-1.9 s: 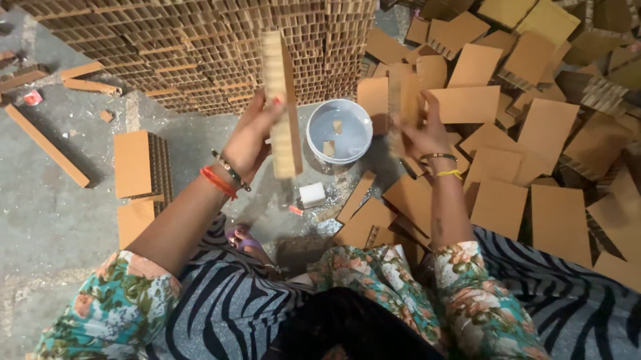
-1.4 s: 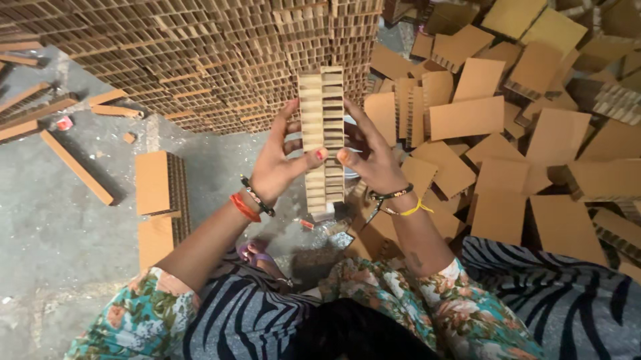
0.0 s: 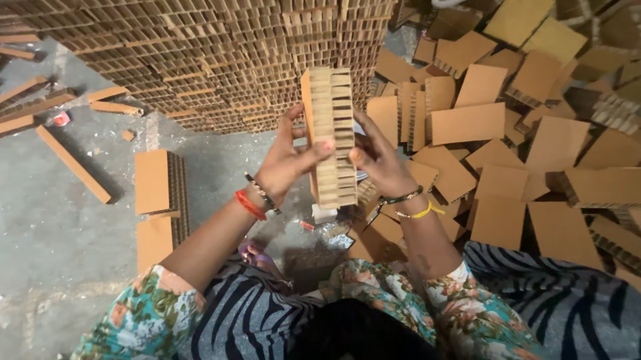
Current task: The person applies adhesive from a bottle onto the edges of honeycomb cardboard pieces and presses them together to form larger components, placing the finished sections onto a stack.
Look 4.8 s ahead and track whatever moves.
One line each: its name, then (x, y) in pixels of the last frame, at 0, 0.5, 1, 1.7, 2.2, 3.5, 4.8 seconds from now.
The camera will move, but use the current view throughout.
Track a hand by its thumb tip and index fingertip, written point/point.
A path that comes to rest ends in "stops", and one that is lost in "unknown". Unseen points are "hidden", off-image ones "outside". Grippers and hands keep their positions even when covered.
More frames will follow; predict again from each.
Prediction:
honeycomb cardboard piece: (319, 138) (338, 46) outside hidden hidden hidden hidden
honeycomb cardboard piece: (343, 136) (348, 36) outside hidden hidden hidden hidden
honeycomb cardboard piece: hidden (361, 194) (361, 194) (361, 194) (373, 207) (277, 130) (291, 147)
white foam glue applicator: (324, 212) (324, 212) (324, 212) (324, 212) (324, 212) (334, 209) (370, 134)
left hand: (328, 148)/(300, 109) (352, 173)/(345, 141) (348, 174)/(345, 148) (328, 182)/(323, 163) (322, 190)/(316, 174) (280, 128)/(275, 117) (276, 122)/(298, 129)

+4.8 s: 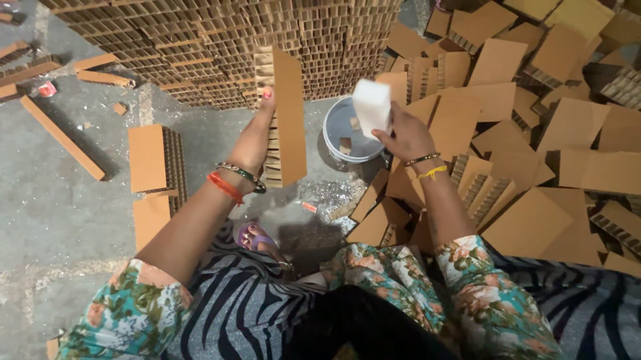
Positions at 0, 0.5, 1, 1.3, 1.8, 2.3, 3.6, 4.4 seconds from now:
honeycomb cardboard piece: (281, 118) (295, 120) (311, 153) (290, 118) (312, 132) (316, 138) (276, 117) (283, 106)
honeycomb cardboard piece: hidden hidden hidden hidden hidden hidden (344, 193) (326, 203)
white foam glue applicator: (372, 108) (430, 82) (386, 112) (355, 197) (379, 191) (427, 114) (378, 105) hidden
left hand: (266, 90)/(293, 100) (273, 91)/(311, 113) (291, 110)/(325, 123) (260, 86)/(303, 103) (286, 103)/(323, 120) (302, 109)/(339, 131) (257, 88)/(294, 110) (261, 78)/(289, 88)
right hand: (373, 133)/(388, 109) (385, 115)/(399, 82) (340, 128)/(351, 106) (343, 198)/(318, 179) (370, 195)/(331, 184) (370, 116)/(383, 102) (355, 130)/(362, 112) (322, 226)/(319, 193)

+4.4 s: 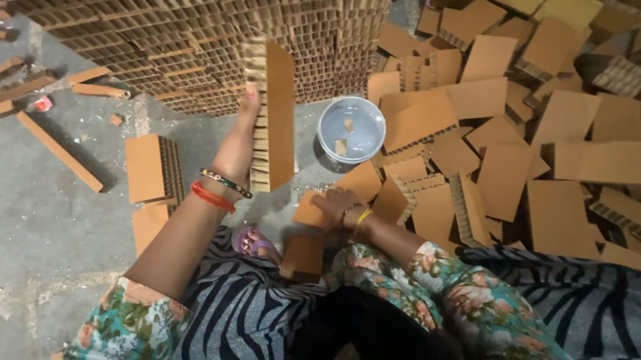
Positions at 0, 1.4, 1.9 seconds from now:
honeycomb cardboard piece: (270, 115) (307, 134) (287, 114)
honeycomb cardboard piece: (319, 209) (333, 129) (289, 103)
left hand: (247, 89)/(277, 97) (321, 149)/(296, 96) (302, 124)/(282, 78)
right hand: (320, 230)/(315, 198) (334, 175)/(336, 97) (322, 178)/(322, 89)

